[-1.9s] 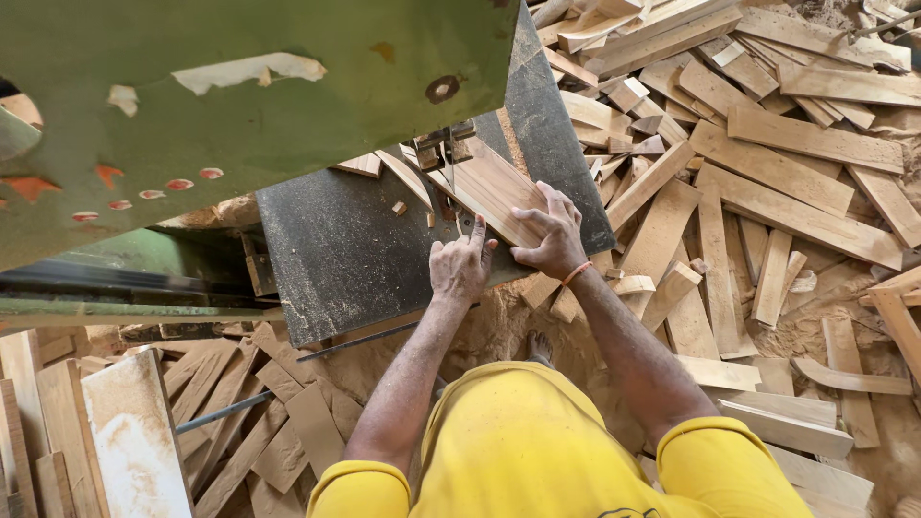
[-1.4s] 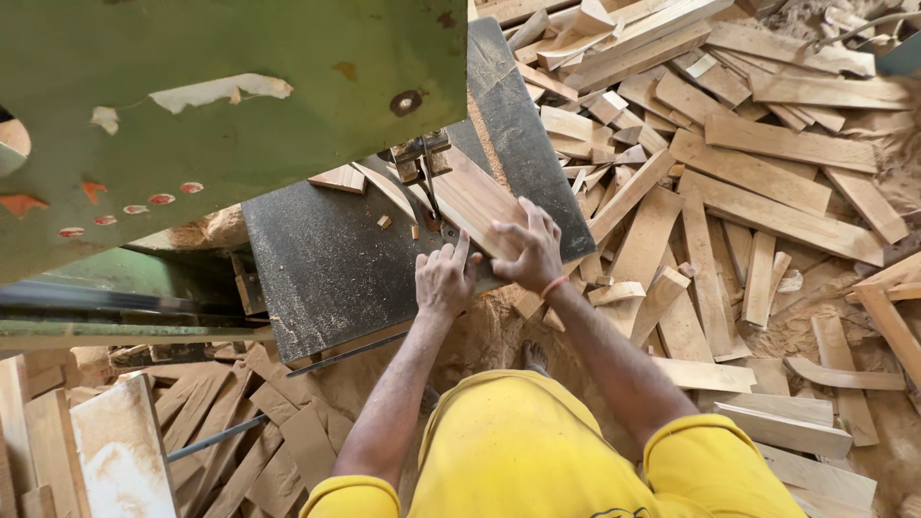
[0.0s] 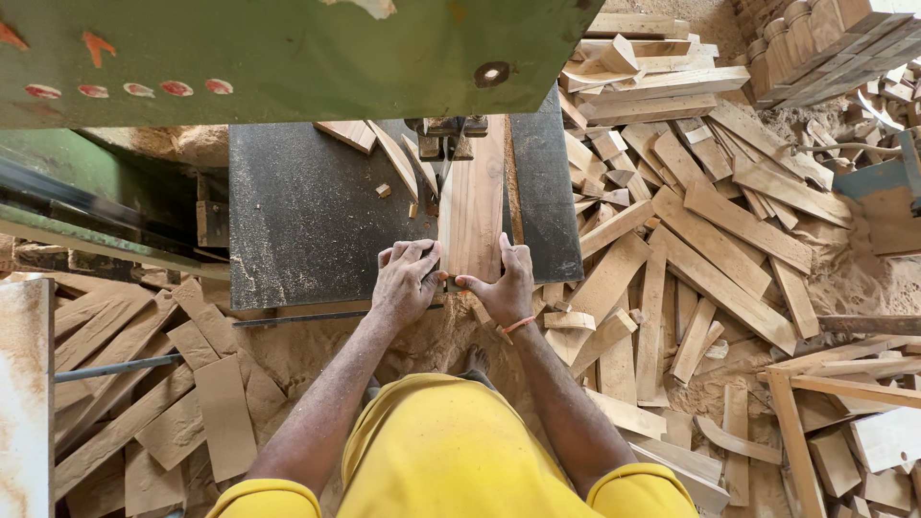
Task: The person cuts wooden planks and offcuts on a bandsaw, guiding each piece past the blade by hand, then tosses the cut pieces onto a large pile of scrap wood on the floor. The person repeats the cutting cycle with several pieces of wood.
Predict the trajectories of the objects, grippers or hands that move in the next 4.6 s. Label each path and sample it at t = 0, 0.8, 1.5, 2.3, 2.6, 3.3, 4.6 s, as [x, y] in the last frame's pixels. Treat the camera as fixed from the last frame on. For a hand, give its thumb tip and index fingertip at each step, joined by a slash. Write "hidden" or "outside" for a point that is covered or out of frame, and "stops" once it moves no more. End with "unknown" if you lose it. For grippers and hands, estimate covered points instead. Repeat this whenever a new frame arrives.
wooden plank with a curved edge: [473, 187] [472, 179] [471, 171] [467, 177] [468, 178] [464, 175] [456, 172]
left hand: [446, 274]/[437, 247] [446, 261]/[437, 241] [449, 249]/[440, 237] [438, 239]/[439, 236] [439, 234]/[438, 230] [436, 224]/[434, 215] [378, 263]/[373, 252]
right hand: [457, 283]/[507, 234] [457, 269]/[507, 220] [458, 257]/[506, 207] [457, 245]/[479, 212] [457, 240]/[478, 206] [452, 228]/[475, 193] [451, 209]/[469, 176]

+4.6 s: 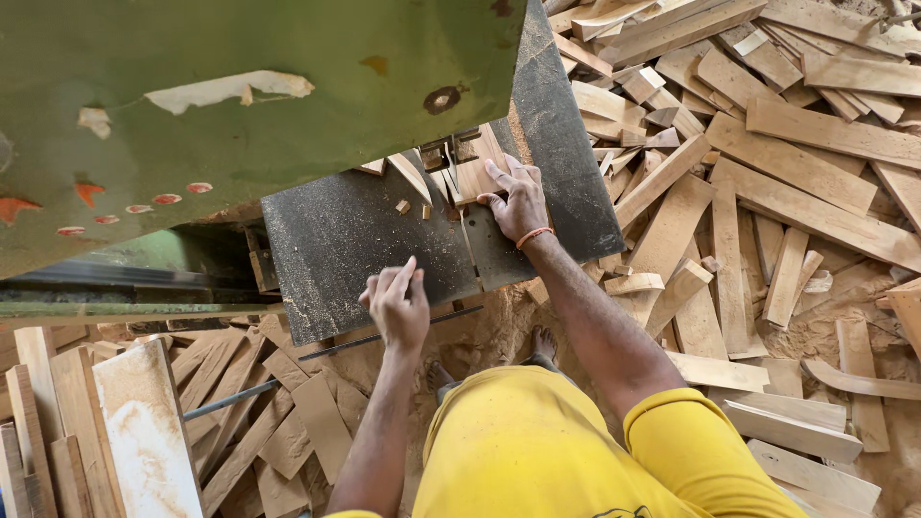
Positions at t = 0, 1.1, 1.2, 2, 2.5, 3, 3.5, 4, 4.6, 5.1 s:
wooden plank with a curved edge: [475, 161] [512, 132] [520, 153] [540, 347] [473, 353] [464, 332] [462, 327] stops
left hand: [418, 269]/[412, 260] [409, 277]/[407, 268] [411, 278]/[409, 269] [428, 279]/[419, 268] [449, 276]/[428, 248] [449, 260]/[434, 237] [449, 253]/[434, 231] stops
right hand: [478, 199]/[489, 161] [514, 189]/[553, 156] [527, 219]/[567, 184] [582, 439]/[590, 396] [502, 451]/[516, 403] [485, 440]/[504, 392] [483, 434]/[502, 385] [481, 425]/[499, 377] [488, 423]/[501, 379] [492, 416]/[501, 381]

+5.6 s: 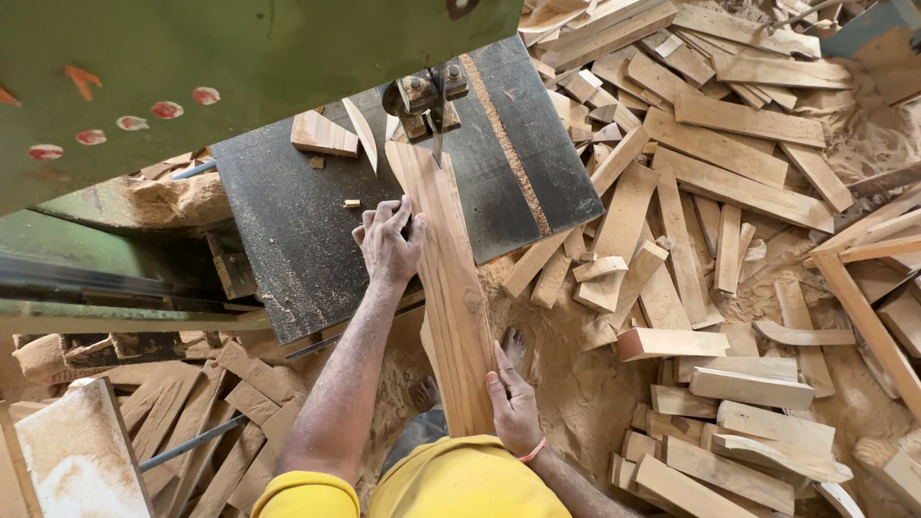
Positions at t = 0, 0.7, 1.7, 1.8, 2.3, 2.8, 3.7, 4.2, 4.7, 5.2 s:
wooden plank with a curved edge: [450, 291] [445, 275] [442, 254] [441, 251] [439, 242] [441, 236] [439, 228] [437, 219] [435, 211] [432, 200]
left hand: [423, 219]/[406, 200] [418, 207]/[401, 189] [414, 188]/[394, 171] [413, 185]/[394, 170] [408, 177]/[389, 162] [404, 168]/[386, 155] [397, 156]/[378, 145] [391, 144]/[373, 133] [386, 134]/[376, 136] [381, 123]/[370, 127]
right hand: [489, 375]/[494, 345] [487, 362]/[493, 331] [488, 336]/[492, 308] [488, 334]/[492, 306] [488, 323]/[493, 296] [491, 312]/[494, 288] [491, 294]/[492, 273] [488, 280]/[489, 260] [485, 267]/[486, 251] [484, 254]/[498, 268]

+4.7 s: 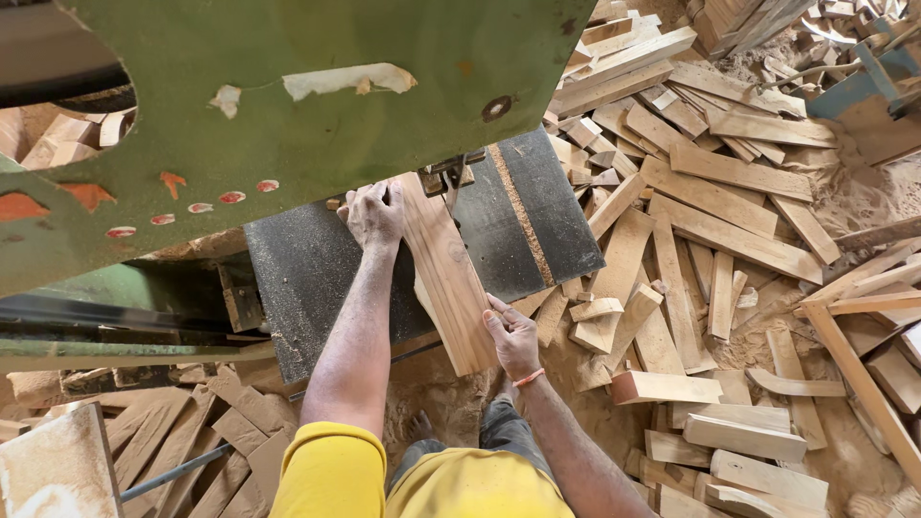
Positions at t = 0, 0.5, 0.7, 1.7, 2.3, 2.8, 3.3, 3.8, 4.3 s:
wooden plank with a curved edge: [440, 256] [438, 245] [438, 243] [438, 227] [436, 224] [434, 218] stops
left hand: [398, 181]/[388, 182] [394, 171]/[383, 174] [394, 165]/[372, 161] [440, 253]/[406, 234] [434, 243]/[401, 225] [431, 236]/[397, 219] [427, 234]/[394, 216] [425, 228]/[391, 212] [422, 219]/[386, 203]
right hand: [486, 313]/[488, 296] [485, 300]/[499, 315] [486, 294]/[501, 315] [506, 327]/[501, 305] [502, 320]/[497, 298] [498, 310]/[492, 289] [494, 304]/[489, 285] [492, 297]/[487, 283] [487, 290]/[485, 282]

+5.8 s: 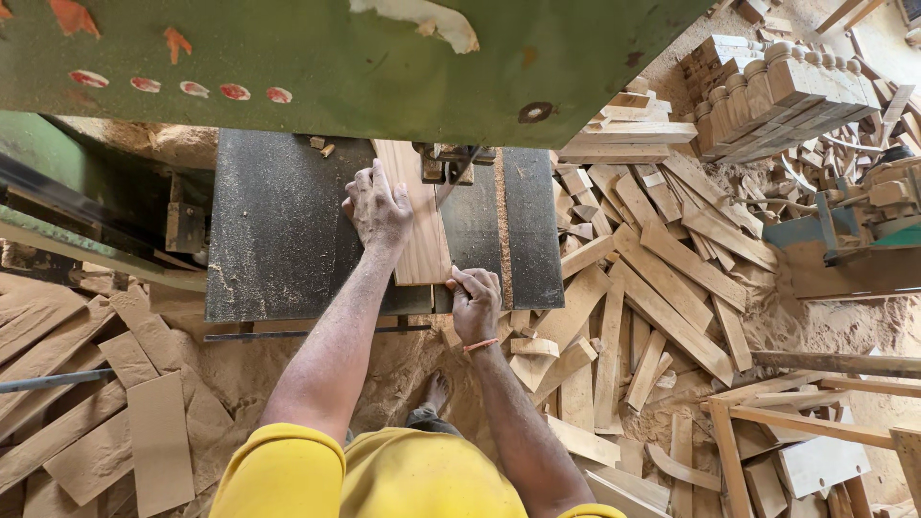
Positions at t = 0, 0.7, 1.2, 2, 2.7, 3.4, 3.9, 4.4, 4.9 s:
wooden plank with a curved edge: [416, 194] [416, 190] [417, 191] [408, 193] [412, 197] [412, 203] [414, 201] [371, 166] [359, 183]
left hand: [402, 184]/[371, 154] [400, 167]/[370, 139] [398, 157]/[379, 144] [395, 192]/[369, 159] [392, 181]/[366, 152] [389, 170]/[374, 157] [391, 161]/[375, 155] [370, 162]/[350, 133] [374, 284]/[343, 240]
right hand: [451, 280]/[453, 268] [448, 262]/[451, 253] [448, 250]/[450, 241] [445, 246]/[443, 236] [440, 233]/[441, 226] [441, 222]/[438, 213] [439, 215]/[441, 210] [492, 401]/[493, 400] [437, 433]/[440, 423]

